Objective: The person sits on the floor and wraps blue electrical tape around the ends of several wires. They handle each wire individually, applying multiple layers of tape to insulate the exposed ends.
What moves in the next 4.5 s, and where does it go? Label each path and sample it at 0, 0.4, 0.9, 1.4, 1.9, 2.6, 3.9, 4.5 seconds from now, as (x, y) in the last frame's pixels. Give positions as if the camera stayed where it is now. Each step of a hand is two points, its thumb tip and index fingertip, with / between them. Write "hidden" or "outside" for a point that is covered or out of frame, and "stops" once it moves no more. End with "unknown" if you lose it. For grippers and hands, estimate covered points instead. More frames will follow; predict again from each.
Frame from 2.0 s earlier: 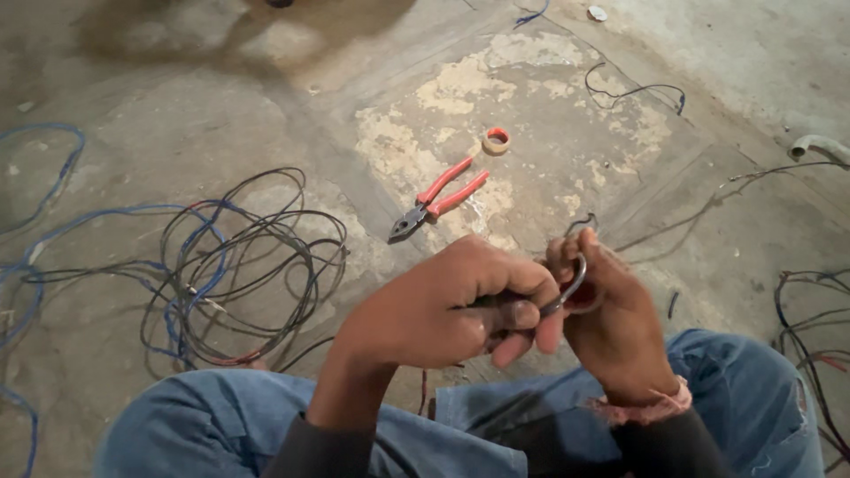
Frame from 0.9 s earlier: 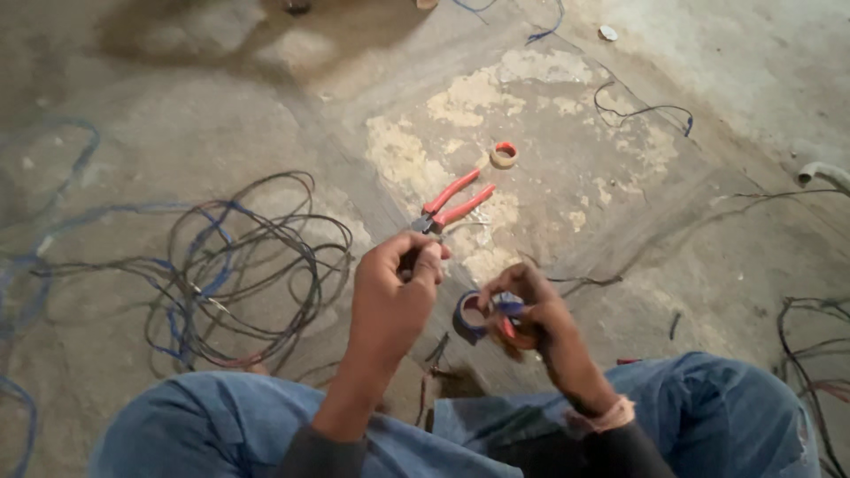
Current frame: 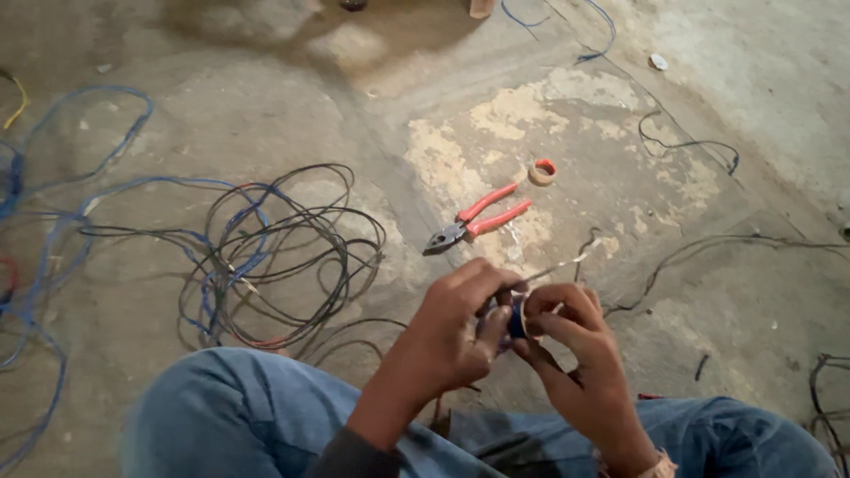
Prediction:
blue electrical tape roll with orange core: (519, 316) (522, 316) (524, 295) (528, 308) (533, 294) (518, 300) (525, 318) (513, 328)
long black spliced wire: (521, 283) (507, 266) (511, 288) (508, 287) (517, 296) (522, 285) (511, 291) (511, 313)
left hand: (506, 307)/(521, 280) (497, 306)/(511, 274) (503, 303)/(510, 282) (504, 294)/(501, 292) (526, 330)/(514, 315) (494, 296)/(500, 289) (499, 291)/(493, 290) (494, 319)/(489, 310)
right hand: (517, 348)/(523, 322) (535, 339)/(530, 336) (530, 323)/(524, 316) (546, 322)/(533, 325) (547, 296)/(545, 288) (529, 312)/(522, 304) (536, 311)/(556, 307) (508, 357)/(511, 325)

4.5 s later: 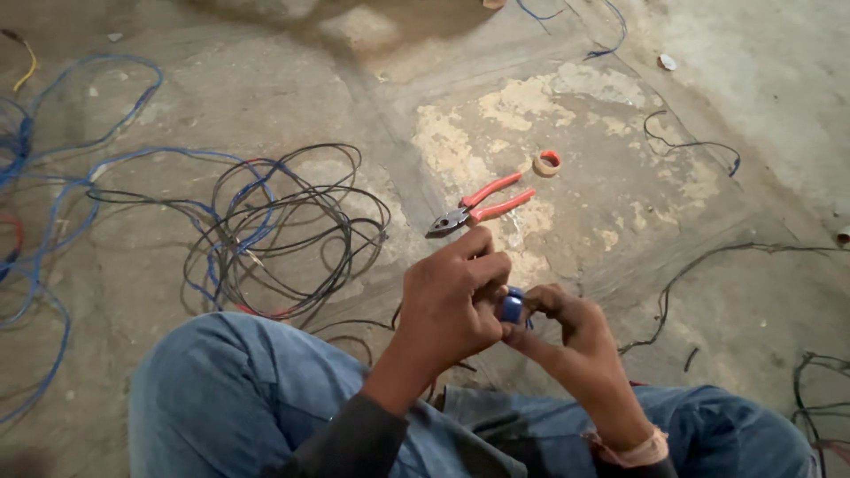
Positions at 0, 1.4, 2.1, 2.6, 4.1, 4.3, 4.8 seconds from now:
blue electrical tape roll with orange core: (513, 308) (525, 304) (553, 315) (516, 276) (505, 336) (514, 335) (534, 333)
long black spliced wire: (513, 289) (499, 287) (510, 315) (535, 305) (500, 303) (475, 309) (425, 203)
left hand: (495, 295)/(491, 286) (497, 288)/(499, 282) (539, 345)/(533, 322) (543, 289)/(509, 285) (491, 259)/(474, 282) (463, 249)/(461, 261) (435, 163)/(418, 165)
right hand: (506, 336)/(510, 305) (508, 320)/(510, 312) (548, 312)/(547, 297) (540, 295)/(548, 315) (509, 310)/(492, 319) (489, 314)/(483, 327) (514, 358)/(509, 360)

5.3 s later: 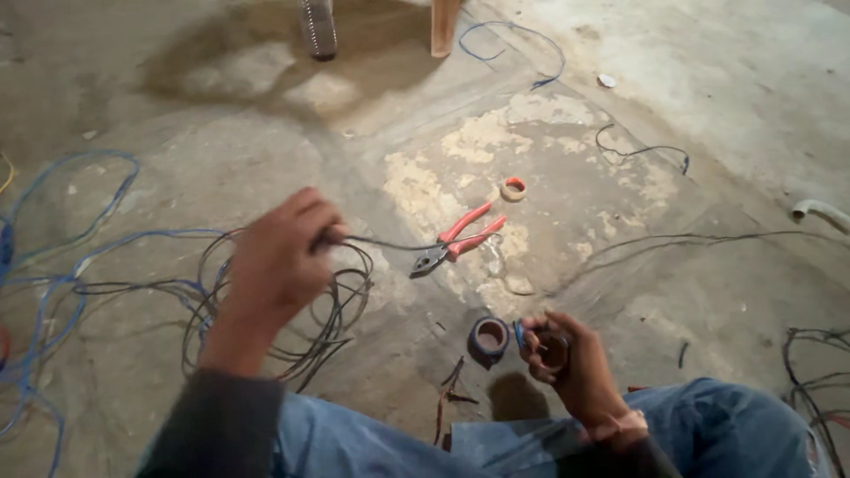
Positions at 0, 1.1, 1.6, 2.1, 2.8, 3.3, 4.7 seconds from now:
blue electrical tape roll with orange core: (546, 351) hidden (557, 316) (581, 302) hidden hidden (569, 291)
long black spliced wire: (343, 239) (403, 360) (445, 345) (441, 310) (488, 286) (498, 283) (520, 272)
left hand: (335, 232)/(341, 230) (165, 325)/(162, 300) (424, 362)/(432, 346) (310, 337)/(307, 325) (456, 294)/(462, 275) (471, 294)/(468, 290) (502, 284)/(505, 272)
right hand: (551, 309)/(525, 324) (471, 303)/(459, 283) (529, 312)/(540, 293) (553, 293)/(565, 283) (522, 306)/(518, 292) (529, 285)/(525, 275) (541, 273)/(540, 263)

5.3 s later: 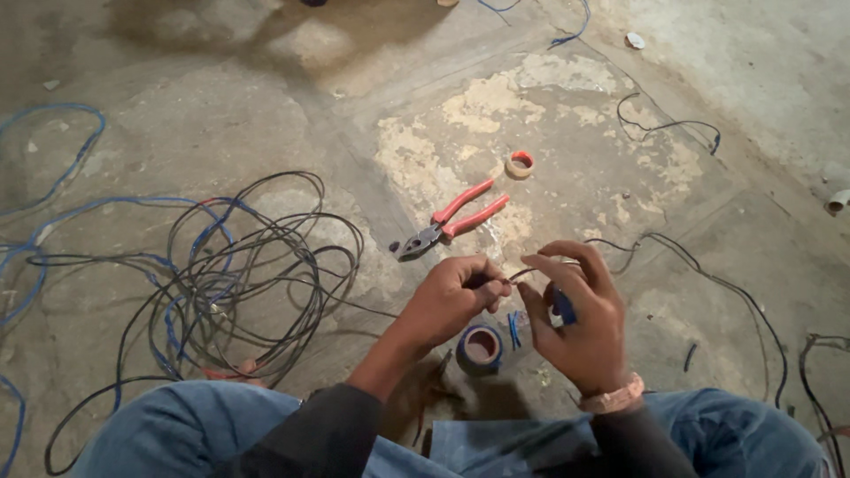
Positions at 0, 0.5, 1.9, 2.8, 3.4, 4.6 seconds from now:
blue electrical tape roll with orange core: (563, 305) hidden (554, 305) (531, 309) (511, 283) (524, 261)
long black spliced wire: (515, 276) (506, 278) (504, 293) (486, 237) (503, 265) (505, 292)
left hand: (503, 287)/(505, 292) (494, 281)/(492, 278) (489, 305)/(492, 295) (469, 255)/(473, 248) (493, 277)/(497, 269) (484, 302)/(493, 284)
right hand: (528, 286)/(527, 258) (517, 293)/(514, 273) (515, 302)/(518, 294) (517, 302)/(542, 262) (494, 299)/(503, 290) (541, 297)/(525, 266)

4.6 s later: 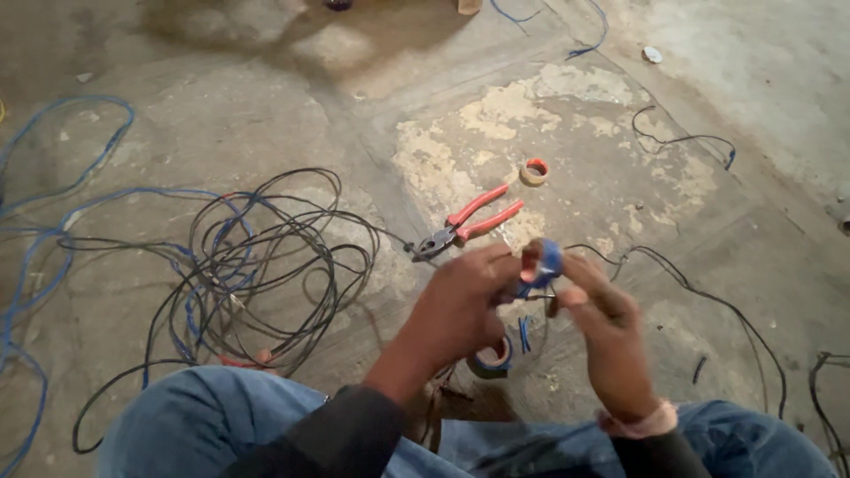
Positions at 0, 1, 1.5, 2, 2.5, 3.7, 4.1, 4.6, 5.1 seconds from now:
blue electrical tape roll with orange core: (541, 263) (530, 265) (517, 287) (532, 302) (538, 301) (523, 318) (507, 298) (523, 308) (522, 328)
long black spliced wire: (521, 292) (522, 265) (511, 270) (500, 272) (517, 275) (524, 298) (512, 278) (511, 292) (516, 306)
left hand: (499, 302)/(509, 284) (511, 267)/(510, 253) (497, 268)/(490, 266) (485, 282)/(480, 276) (513, 288)/(511, 263) (497, 321)/(521, 302) (506, 279)/(501, 275) (498, 288)/(493, 286) (511, 315)/(493, 299)
right hand: (556, 298)/(541, 268) (518, 300)/(538, 296) (517, 298)/(516, 300) (544, 318)/(527, 297) (532, 306)/(559, 290) (514, 340)/(513, 291) (530, 304)/(533, 299) (538, 311)/(520, 327) (505, 344)/(505, 322)

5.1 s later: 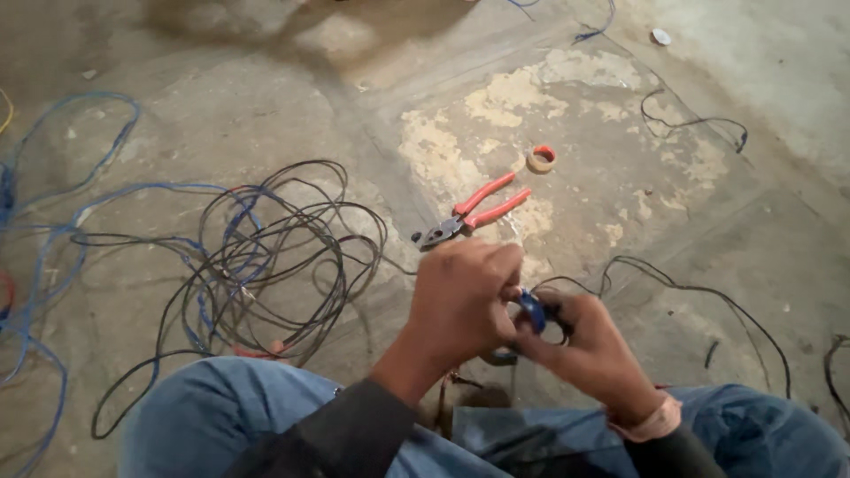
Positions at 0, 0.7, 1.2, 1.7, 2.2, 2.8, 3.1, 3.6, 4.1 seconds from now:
blue electrical tape roll with orange core: (530, 312) (549, 289) (537, 281) (526, 329) (526, 273) (505, 329) (532, 326) (528, 265) (495, 261)
long black spliced wire: (525, 289) (521, 297) (555, 299) (546, 296) (551, 280) (526, 306) (545, 291) (554, 300) (527, 296)
left hand: (519, 298)/(501, 283) (522, 313)/(544, 310) (562, 319)/(529, 269) (543, 308)/(529, 248) (562, 307)/(529, 276) (534, 285)/(525, 297) (522, 278)/(532, 284) (553, 271)/(533, 282) (509, 253)/(492, 281)
right hand: (513, 327)/(513, 306) (572, 306)/(549, 274) (564, 312)/(547, 276) (566, 304)/(552, 290) (556, 288)/(554, 288) (536, 316)/(533, 306) (562, 290)/(560, 286) (563, 307)/(537, 279) (546, 309)/(535, 300)

